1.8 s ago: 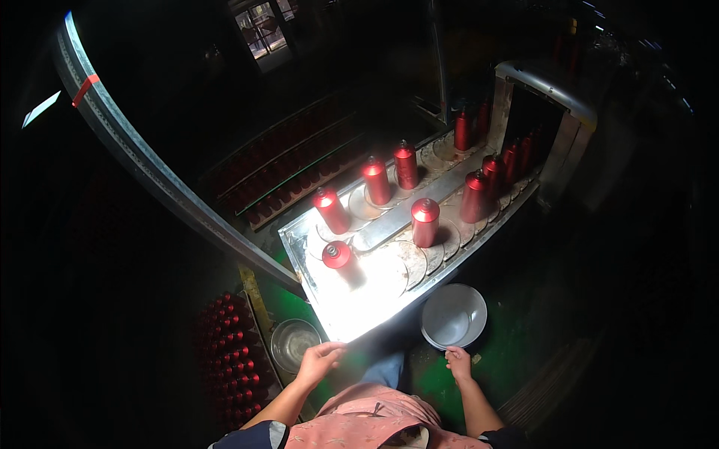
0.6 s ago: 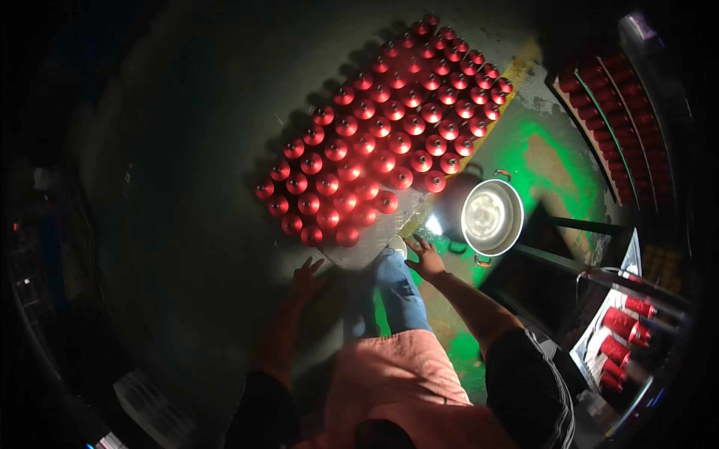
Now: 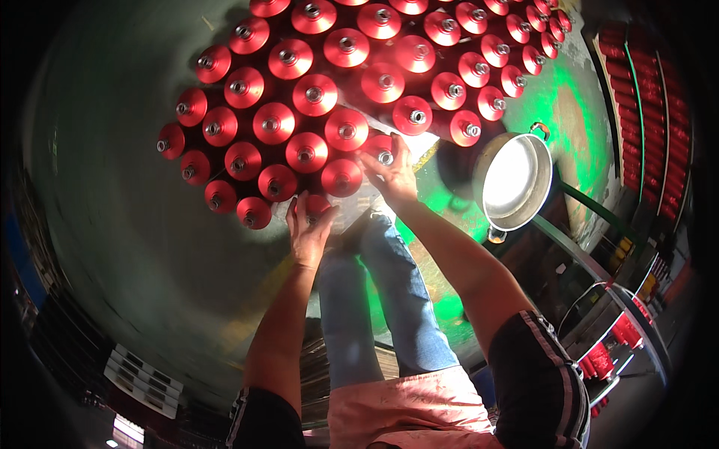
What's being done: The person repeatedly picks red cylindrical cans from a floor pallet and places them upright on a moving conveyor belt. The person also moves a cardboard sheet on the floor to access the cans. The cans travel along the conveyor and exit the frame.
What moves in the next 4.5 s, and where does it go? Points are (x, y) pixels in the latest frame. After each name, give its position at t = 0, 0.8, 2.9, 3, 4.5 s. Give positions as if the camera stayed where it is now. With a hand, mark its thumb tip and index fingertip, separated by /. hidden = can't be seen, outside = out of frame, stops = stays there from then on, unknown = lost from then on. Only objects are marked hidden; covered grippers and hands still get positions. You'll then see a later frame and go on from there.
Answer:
red metal can: (316, 209) (522, 419) (627, 350) (627, 368) (598, 355)
red metal can: (379, 154) (595, 364) (585, 386) (587, 380) (586, 368)
left hand: (327, 220)/(336, 208) (491, 419)/(527, 389) (626, 344)/(622, 340) (633, 359)/(631, 352) (557, 389)/(558, 379)
right hand: (368, 175)/(360, 152) (587, 371)/(601, 355) (581, 383)/(588, 382) (585, 375)/(592, 376) (519, 371)/(526, 365)

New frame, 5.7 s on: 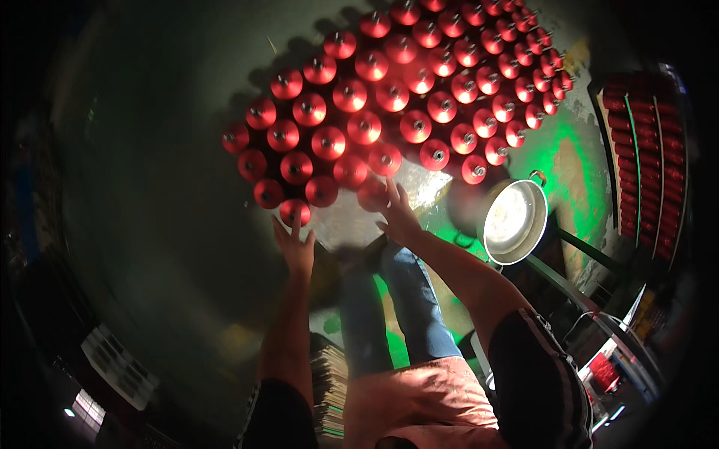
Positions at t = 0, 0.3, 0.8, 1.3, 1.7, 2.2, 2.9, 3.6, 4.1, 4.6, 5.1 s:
red metal can: (294, 212) (294, 212) (309, 229) (473, 286) (570, 293) (614, 249) (610, 201) (603, 213) (584, 354) (582, 388) (578, 383)
red metal can: (374, 195) (373, 196) (411, 218) (557, 356) (552, 398) (594, 320) (624, 297) (589, 364) (512, 440) (464, 432) (557, 414)
left hand: (312, 231)/(298, 209) (319, 220)/(305, 204) (310, 239)/(298, 223) (442, 277)/(470, 263) (589, 273)/(602, 231) (614, 235)/(613, 247) (597, 209)/(596, 229) (599, 213)/(595, 223) (588, 351)/(585, 350) (608, 381)/(598, 380) (573, 389)/(578, 390)
right hand: (379, 223)/(366, 197) (370, 220)/(358, 200) (404, 232)/(403, 211) (539, 363)/(569, 356) (548, 413)/(560, 401) (586, 341)/(591, 323) (617, 308)/(623, 284) (600, 344)/(605, 330) (512, 440)/(525, 431) (467, 425)/(479, 419) (550, 429)/(549, 427)

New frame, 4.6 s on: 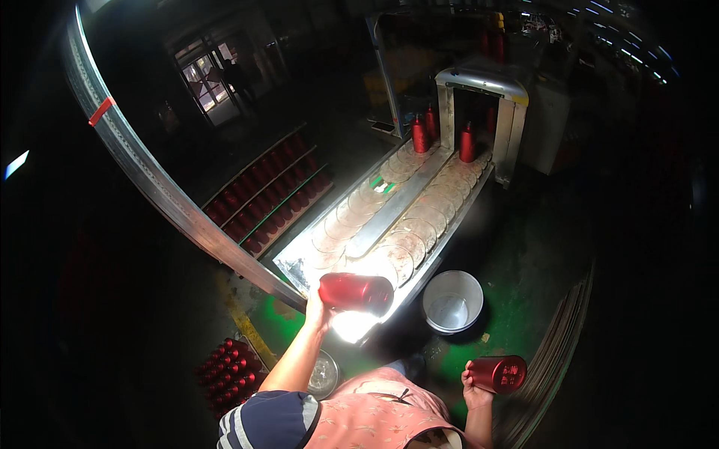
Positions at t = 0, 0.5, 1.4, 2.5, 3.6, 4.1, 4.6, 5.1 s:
red metal can: (355, 293) (403, 146) (443, 102) (500, 40) stops
red metal can: (497, 374) (454, 228) (443, 180) (483, 129) hidden hidden hidden hidden
red metal can: hidden hidden hidden hidden outside outside outside (249, 395)
red metal can: hidden hidden hidden hidden (296, 442) (299, 442) (322, 404) (279, 291)
left hand: (316, 280)/(338, 277) (409, 241)/(411, 226) (439, 207)/(440, 193) (443, 412)/(446, 417) outside outside outside (239, 396)/(247, 376)
right hand: (493, 367)/(479, 359) (478, 215)/(482, 207) (436, 188)/(434, 176) (473, 335)/(464, 335) outside outside (332, 398)/(321, 373) (309, 286)/(294, 293)

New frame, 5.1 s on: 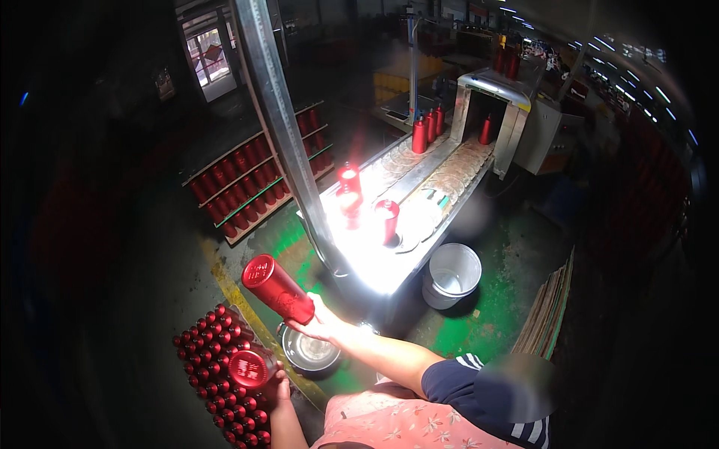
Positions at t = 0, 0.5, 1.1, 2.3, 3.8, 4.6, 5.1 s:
red metal can: (254, 367) (241, 323) (243, 321) (382, 190) hidden hidden hidden
red metal can: (279, 290) (272, 278) (293, 274) (460, 165) hidden hidden hidden
red metal can: outside outside outside outside outside outside (275, 439)
red metal can: (283, 434) (283, 434) (283, 434) (283, 434) (283, 434) (286, 430) (270, 362)
left hand: (251, 370)/(256, 355) (251, 328)/(258, 314) (256, 325)/(264, 315) (371, 222)/(362, 208) outside outside outside/(258, 446)
right hand: (305, 294)/(293, 297) (291, 287)/(272, 295) (312, 276)/(294, 283) (452, 210)/(448, 199) (303, 429)/(289, 436) (292, 433)/(280, 437) (281, 357)/(279, 335)

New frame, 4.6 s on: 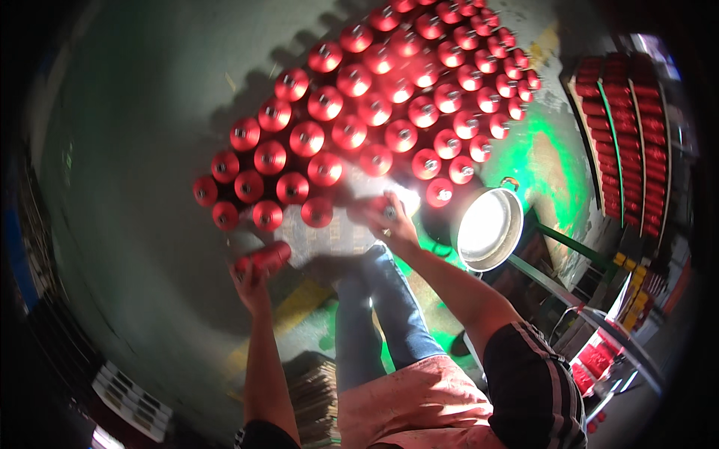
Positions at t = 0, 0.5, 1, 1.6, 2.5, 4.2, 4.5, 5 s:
red metal can: (263, 259) (448, 338) (580, 247) (572, 174) (536, 245) hidden hidden hidden
red metal can: (374, 211) (586, 342) (636, 332) (631, 275) (530, 343) hidden hidden hidden
red metal can: (317, 211) (317, 211) (317, 211) (317, 211) (317, 211) (317, 211) (317, 211) (329, 119)
red metal can: (375, 159) (375, 159) (375, 159) (375, 159) (375, 159) (375, 159) (375, 159) (357, 84)
left hand: (264, 272)/(250, 259) (411, 342)/(425, 309) (578, 252)/(584, 252) (565, 187)/(575, 198) (553, 222)/(550, 225) (300, 160)/(301, 153) (323, 162)/(323, 146) (343, 143)/(342, 132)
right hand: (374, 230)/(365, 213) (576, 352)/(591, 335) (616, 347)/(619, 331) (613, 292)/(613, 272) (530, 357)/(533, 341) (411, 190)/(411, 170) (373, 137)/(370, 115) (363, 116)/(359, 101)

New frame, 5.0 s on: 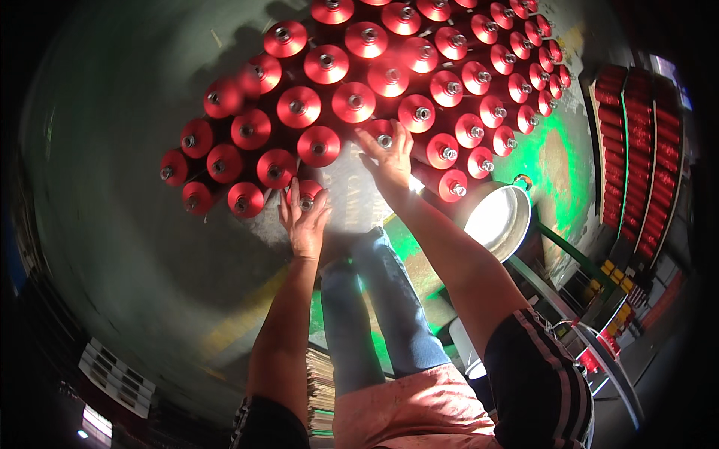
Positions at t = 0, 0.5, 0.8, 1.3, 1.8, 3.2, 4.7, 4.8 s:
red metal can: (306, 198) (317, 284) (410, 383) (594, 312) (627, 242) (568, 369) (561, 374) (561, 374)
red metal can: (380, 137) (469, 272) (564, 443) (590, 436) (619, 418) outside (563, 434) (562, 436)
left hand: (329, 211)/(327, 194) (313, 294)/(314, 278) (374, 384)/(387, 355) (603, 307)/(601, 298) (613, 263)/(610, 274) (576, 373)/(568, 369) (550, 396)/(554, 390) (543, 400)/(545, 394)
right hand: (364, 156)/(358, 130) (430, 266)/(444, 242) (532, 395)/(554, 370) (575, 386)/(583, 364) (606, 350)/(621, 337) (525, 423)/(532, 417) (552, 378)/(557, 377) (540, 380)/(546, 381)

